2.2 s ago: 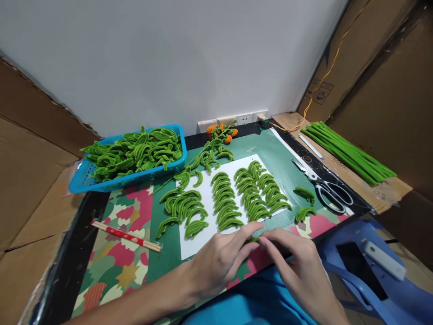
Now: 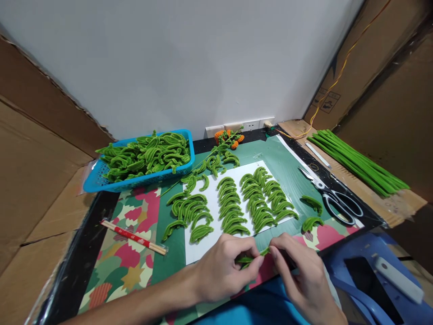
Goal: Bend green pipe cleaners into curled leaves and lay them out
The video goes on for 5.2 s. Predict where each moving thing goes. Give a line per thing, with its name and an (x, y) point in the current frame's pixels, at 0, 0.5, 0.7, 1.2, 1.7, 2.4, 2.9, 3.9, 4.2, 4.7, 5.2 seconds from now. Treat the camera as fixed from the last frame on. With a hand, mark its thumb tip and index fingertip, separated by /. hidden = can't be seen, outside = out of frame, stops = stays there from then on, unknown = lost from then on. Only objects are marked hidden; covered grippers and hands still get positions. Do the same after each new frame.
short green pipe cleaner for a leaf: (256, 257) (260, 266) (260, 261) (258, 260) (254, 262) (254, 249) (250, 253) (262, 252) (275, 239) (275, 243) (271, 246)
short straight green pipe cleaner: hidden hidden hidden (253, 260) (269, 237) stops
left hand: (261, 260)/(253, 271) (264, 272)/(257, 282) (266, 266)/(258, 276) (268, 264)/(265, 267) (252, 257)/(268, 232) (261, 249)/(263, 253) (262, 249)/(259, 264) (263, 253)/(263, 264) (256, 239)/(253, 264) (262, 242)/(256, 263) (265, 254)/(261, 279)
right hand: (274, 251)/(268, 257) (277, 256)/(279, 275) (274, 250)/(277, 270) (275, 248)/(278, 267) (282, 232)/(288, 249) (269, 253)/(261, 259) (268, 252)/(262, 258) (279, 248)/(275, 258) (297, 238)/(293, 241) (292, 246)/(285, 242) (273, 244)/(271, 244)

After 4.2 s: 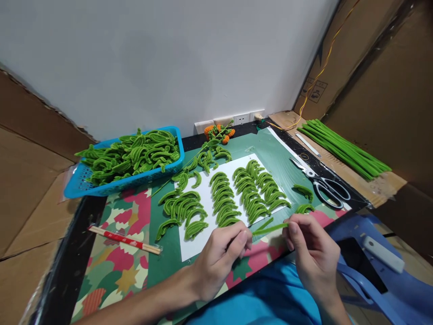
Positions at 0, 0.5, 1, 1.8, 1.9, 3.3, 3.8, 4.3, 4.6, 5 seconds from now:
short green pipe cleaner for a leaf: (268, 229) (267, 234) (264, 236) (260, 244) (260, 243) (264, 249) (260, 257) stops
left hand: (248, 231)/(247, 255) (255, 234)/(251, 254) (259, 245)/(255, 268) (260, 252)/(253, 269) (260, 251)/(257, 262) (261, 249)/(252, 260) (260, 244)/(253, 259) (260, 243)/(251, 260) (259, 243)/(250, 261) (262, 247)/(250, 265)
right hand: (289, 226)/(285, 230) (283, 234)/(277, 231) (266, 235)/(263, 234) (273, 246)/(257, 240) (274, 248)/(257, 241) (271, 253)/(268, 253) (266, 269)/(265, 271) (269, 257)/(268, 265) (275, 255)/(274, 271) (275, 257)/(270, 268)

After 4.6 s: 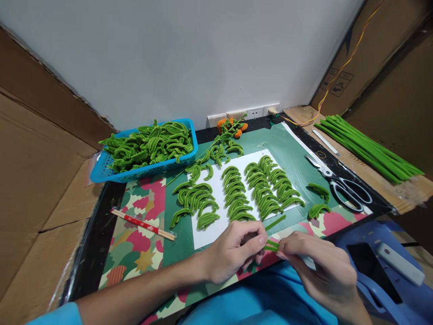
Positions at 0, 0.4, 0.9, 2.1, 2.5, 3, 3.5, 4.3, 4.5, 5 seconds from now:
short green pipe cleaner for a leaf: (273, 246) (272, 247) (268, 237) (271, 237) (269, 239) (269, 239) (271, 235) (271, 232) stops
left hand: (272, 236)/(261, 253) (275, 241)/(261, 257) (267, 225)/(263, 243) (272, 237)/(262, 242) (274, 241)/(261, 245) (275, 244)/(260, 247) (272, 236)/(263, 249) (274, 238)/(266, 243) (275, 240)/(265, 245) (274, 232)/(266, 244)
right hand: (287, 250)/(287, 266) (287, 252)/(283, 262) (284, 244)/(278, 254) (280, 245)/(276, 245) (280, 244)/(274, 246) (280, 243)/(273, 244) (279, 235)/(275, 225) (276, 232)/(274, 226) stops

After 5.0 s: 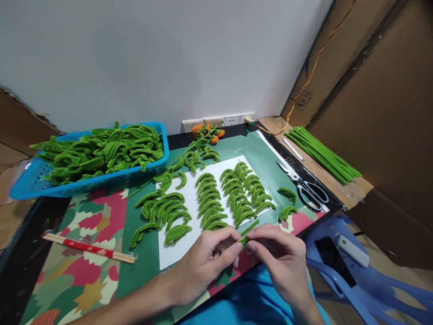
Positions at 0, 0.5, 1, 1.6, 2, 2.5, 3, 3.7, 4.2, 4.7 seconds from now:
short green pipe cleaner for a leaf: (244, 241) (238, 243) (244, 242) (241, 243) (242, 244) (240, 246) (244, 245) (243, 244) (239, 244) (232, 240)
left hand: (246, 243)/(240, 257) (244, 247)/(238, 244) (246, 250)/(240, 238) (243, 240)/(235, 247) (246, 243)/(238, 246) (243, 247)/(241, 251) (231, 245)/(240, 249) (238, 251)/(239, 256) (229, 248)/(235, 250) (244, 243)/(234, 243)
right hand: (248, 241)/(247, 239) (242, 248)/(244, 252) (247, 247)/(247, 249) (252, 245)/(242, 239) (254, 245)/(241, 248) (242, 251)/(246, 263) (245, 243)/(248, 249) (248, 253)/(240, 258) (242, 247)/(237, 252) (253, 254)/(239, 247)

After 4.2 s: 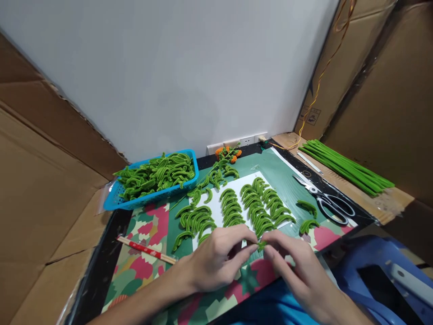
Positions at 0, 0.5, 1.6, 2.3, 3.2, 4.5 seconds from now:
left hand: (253, 247)/(259, 250) (265, 243)/(257, 246) (264, 233)/(253, 248) (259, 282)/(264, 280) (258, 273)/(268, 273) (256, 247)/(262, 247)
right hand: (264, 247)/(260, 253) (274, 254)/(261, 248) (268, 243)/(258, 245) (264, 256)/(264, 275) (264, 255)/(263, 274) (267, 244)/(266, 262)

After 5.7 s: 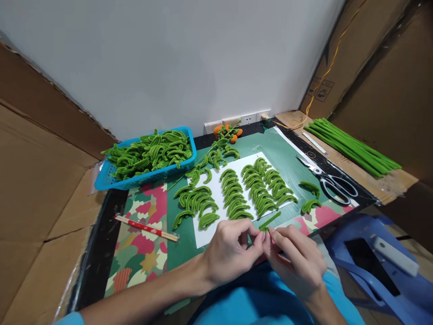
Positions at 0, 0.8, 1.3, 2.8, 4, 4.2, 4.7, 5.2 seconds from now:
long green pipe cleaner: hidden hidden hidden (332, 137) (300, 204) (296, 206) (303, 210) (297, 186)
left hand: (262, 234)/(257, 246) (259, 237)/(259, 245) (248, 233)/(259, 234) (243, 209)/(249, 199) (248, 198)/(244, 213) (245, 209)/(240, 211) (245, 210)/(241, 211) (262, 211)/(258, 230)
right hand: (271, 232)/(266, 239) (321, 201)/(319, 204) (361, 154)/(364, 161) (354, 153)/(352, 152) (351, 222)/(351, 225) (352, 226)/(352, 228) (350, 222)/(354, 223) (308, 215)/(296, 212)

